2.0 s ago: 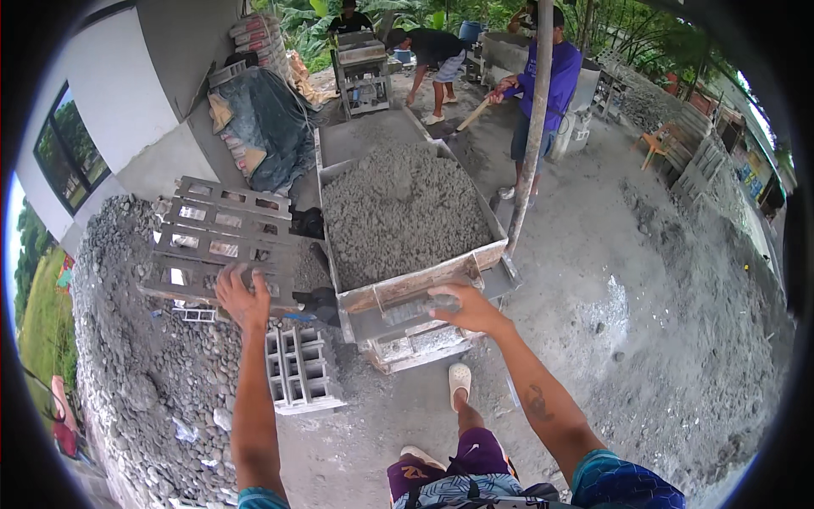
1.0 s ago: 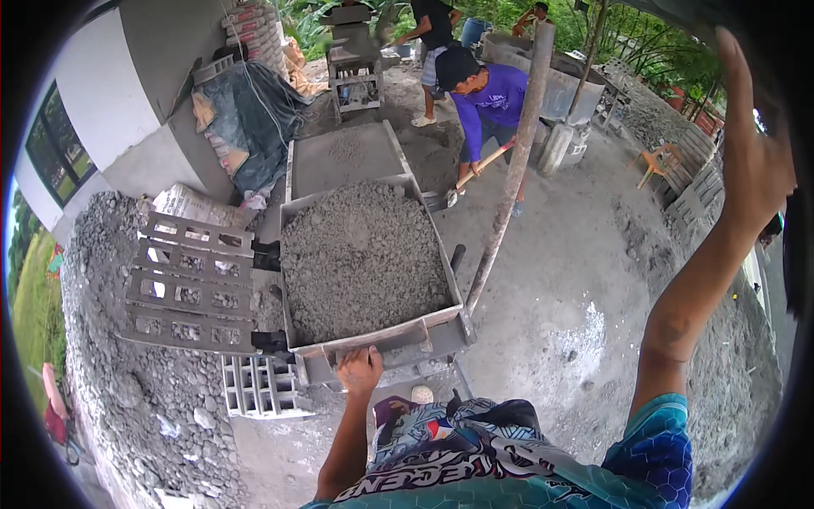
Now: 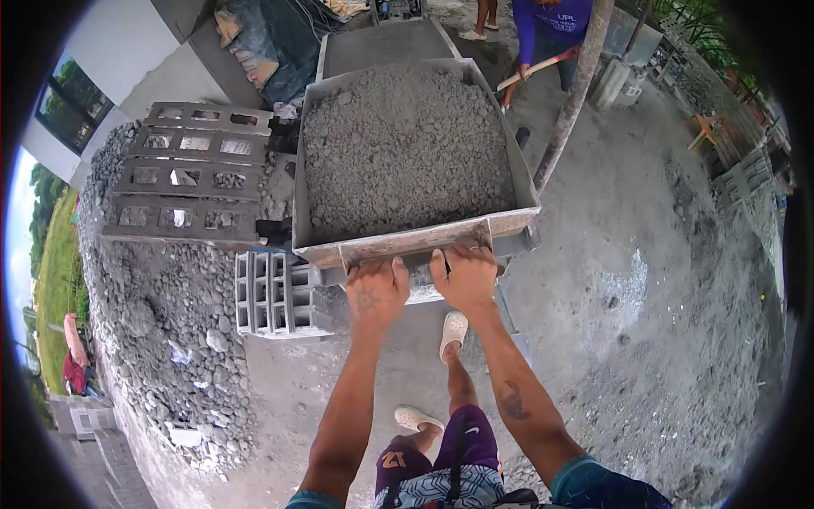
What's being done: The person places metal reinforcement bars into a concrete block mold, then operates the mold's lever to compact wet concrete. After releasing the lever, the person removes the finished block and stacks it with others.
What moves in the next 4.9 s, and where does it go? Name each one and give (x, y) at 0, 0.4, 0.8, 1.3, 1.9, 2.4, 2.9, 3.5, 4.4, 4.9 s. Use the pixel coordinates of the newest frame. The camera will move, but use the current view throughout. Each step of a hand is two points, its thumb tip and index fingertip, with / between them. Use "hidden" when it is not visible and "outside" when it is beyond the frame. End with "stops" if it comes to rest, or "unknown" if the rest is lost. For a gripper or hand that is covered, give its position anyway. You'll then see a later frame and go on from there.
metal concrete feed box with handle: (410, 159) (393, 141) (393, 104) (417, 187) (395, 114) (396, 96) (418, 187) (396, 146) (400, 160) (411, 175)
left hand: (397, 261)/(392, 271) (395, 259)/(394, 277) (383, 184)/(377, 199) (403, 288)/(398, 299) (388, 169)/(382, 187) (386, 172)/(374, 185) (413, 287)/(401, 296) (397, 246)/(395, 264) (401, 256)/(392, 269) (408, 280)/(403, 291)
right hand: (438, 256)/(449, 265) (440, 249)/(449, 258) (417, 179)/(430, 189) (441, 282)/(452, 289) (424, 166)/(436, 176) (415, 166)/(430, 174) (444, 284)/(455, 281) (435, 243)/(449, 253) (430, 251)/(445, 257) (442, 274)/(456, 284)

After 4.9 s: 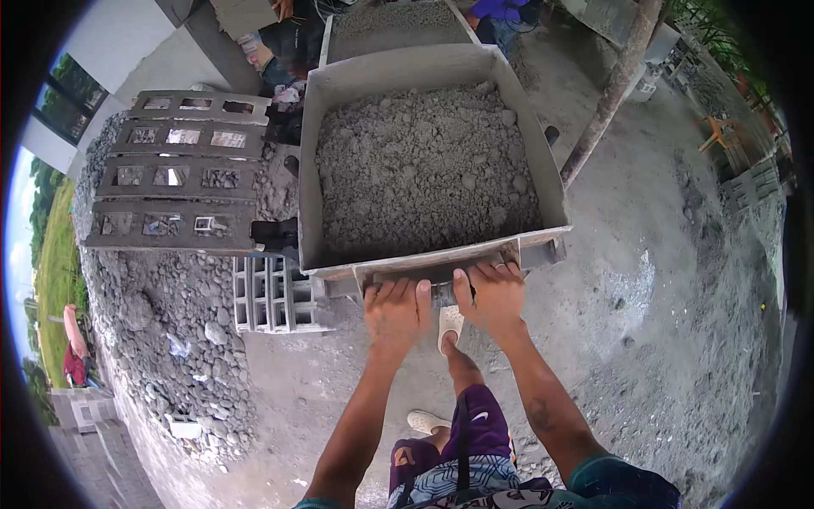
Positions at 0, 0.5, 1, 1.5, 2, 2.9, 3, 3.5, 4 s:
metal concrete feed box with handle: (429, 165) (405, 55) (405, 90) (421, 153) (413, 145) (420, 170) (418, 157) (399, 55) (423, 173)
left hand: (421, 282)/(414, 293) (395, 111)/(385, 130) (401, 183)/(389, 197) (420, 265)/(407, 281) (413, 255)/(403, 271) (419, 286)/(411, 302) (416, 262)/(409, 282) (392, 121)/(382, 141) (424, 286)/(411, 297)
right hand: (459, 276)/(472, 287) (425, 110)/(438, 121) (432, 182)/(446, 190) (454, 261)/(464, 263) (449, 251)/(460, 255) (456, 279)/(469, 290) (453, 256)/(466, 267) (421, 118)/(434, 131) (455, 290)/(468, 288)

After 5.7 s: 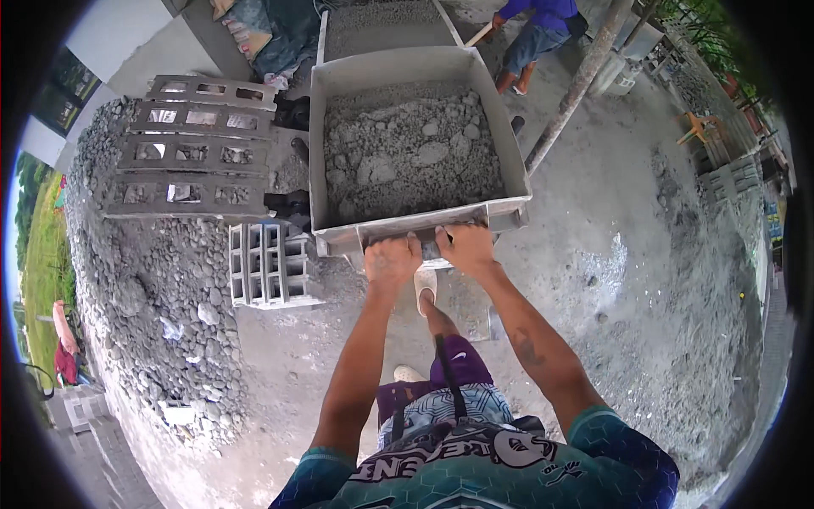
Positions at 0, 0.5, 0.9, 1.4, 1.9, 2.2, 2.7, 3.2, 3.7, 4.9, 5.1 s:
metal concrete feed box with handle: (413, 146) (398, 139) (392, 138) (396, 138) (406, 145) (408, 143) (409, 146) (395, 49) (401, 89) (404, 132) (410, 129)
left hand: (409, 240)/(399, 256) (413, 234)/(406, 253) (415, 230)/(410, 248) (411, 236)/(403, 253) (408, 234)/(402, 253) (409, 237)/(401, 254) (408, 245)/(401, 258) (385, 94)/(378, 110) (397, 176)/(386, 191) (403, 224)/(393, 234) (404, 226)/(393, 238)
right hand: (438, 236)/(447, 242) (460, 211)/(488, 197) (401, 210)/(414, 194) (360, 191)/(355, 173) (471, 164)/(465, 145) (475, 164)/(466, 154) (443, 242)/(444, 240) (411, 95)/(420, 106) (425, 172)/(436, 184) (461, 246)/(458, 239) (534, 343)/(534, 341)

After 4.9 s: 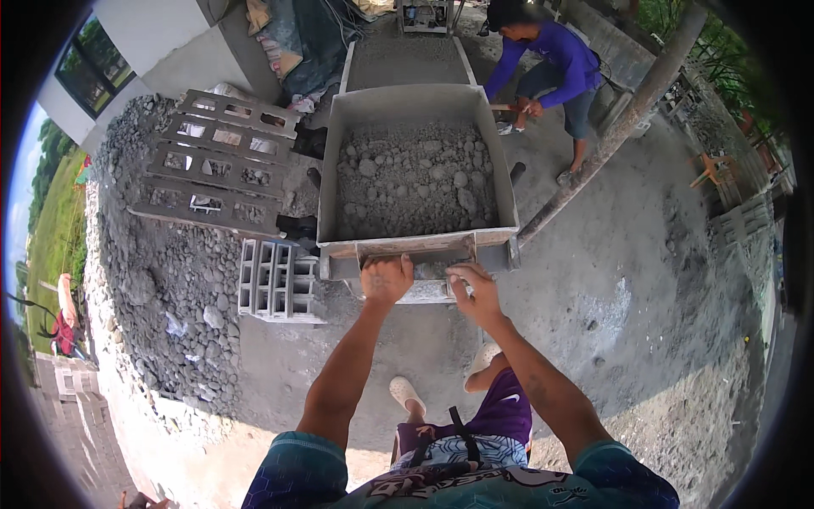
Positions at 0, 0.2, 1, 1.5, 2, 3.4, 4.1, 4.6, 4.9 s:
metal concrete feed box with handle: (415, 169) (421, 167) (417, 173) (423, 171) (435, 178) (415, 171) (413, 110) (420, 178) (419, 185)
left hand: (405, 255)/(396, 263) (406, 257)/(396, 267) (410, 254)/(402, 258) (405, 250)/(394, 254) (398, 246)/(387, 247) (404, 237)/(399, 250) (402, 179)/(392, 194) (405, 266)/(396, 279) (405, 278)/(398, 289)
right hand: (456, 281)/(453, 274) (523, 380)/(524, 378) (569, 460)/(567, 461) (471, 347)/(468, 335) (281, 332)/(282, 310) (434, 238)/(443, 246) (427, 179)/(437, 191) (434, 264)/(444, 271) (434, 274)/(442, 283)

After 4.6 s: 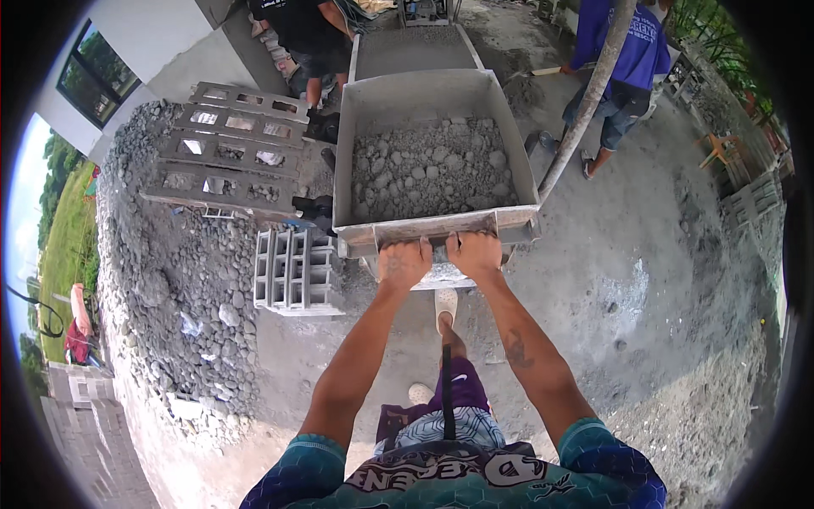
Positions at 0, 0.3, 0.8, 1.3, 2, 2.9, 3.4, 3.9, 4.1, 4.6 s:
metal concrete feed box with handle: (432, 155) (432, 163) (417, 70) (430, 133) (428, 164) (436, 141) (430, 150) (429, 145) (413, 147) (414, 160)
left hand: (423, 242)/(414, 257) (424, 254)/(417, 266) (409, 115)/(401, 132) (420, 218)/(411, 235) (423, 247)/(417, 257) (423, 228)/(413, 242) (425, 234)/(414, 249) (422, 228)/(415, 238) (424, 232)/(416, 242) (438, 227)/(431, 240)
right hand: (452, 239)/(462, 248) (452, 249)/(461, 258) (432, 117)/(441, 127) (445, 217)/(454, 225) (449, 243)/(461, 250) (450, 226)/(459, 236) (451, 232)/(460, 239) (449, 227)/(457, 233) (450, 229)/(458, 234) (464, 218)/(473, 220)

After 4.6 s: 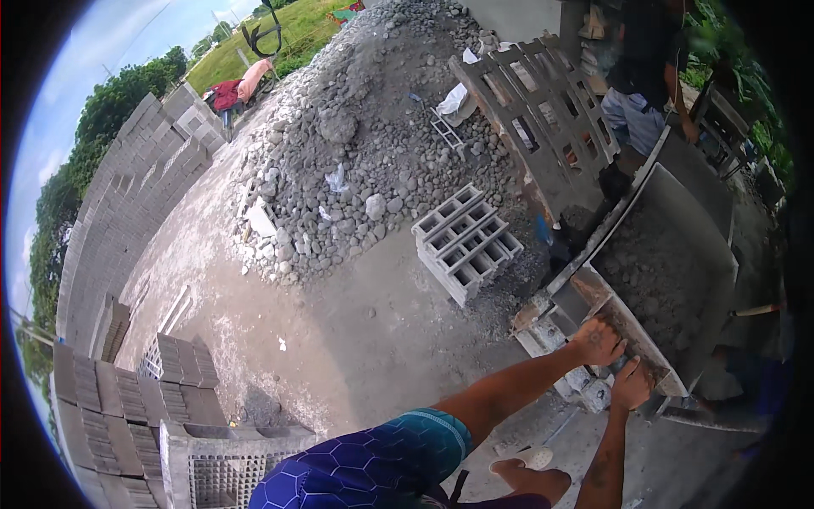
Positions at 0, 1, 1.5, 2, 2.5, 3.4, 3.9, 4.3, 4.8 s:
metal concrete feed box with handle: (655, 280) (656, 281) (672, 289) (662, 295) (702, 220) (668, 293) (695, 228) (693, 232) (687, 234)
left hand: (622, 343)/(605, 345) (616, 345)/(603, 344) (620, 340)/(607, 338) (604, 350)/(591, 350) (673, 244)/(658, 249) (607, 345)/(592, 343) (662, 263)/(649, 268) (654, 278)/(641, 284) (649, 279)/(637, 287)
right hand: (638, 356)/(637, 362) (634, 358)/(632, 366) (632, 359)/(630, 366) (619, 370)/(615, 380) (685, 262)/(679, 274) (621, 362)/(617, 370) (674, 282)/(672, 293) (674, 294)/(672, 301) (630, 227)/(633, 216)

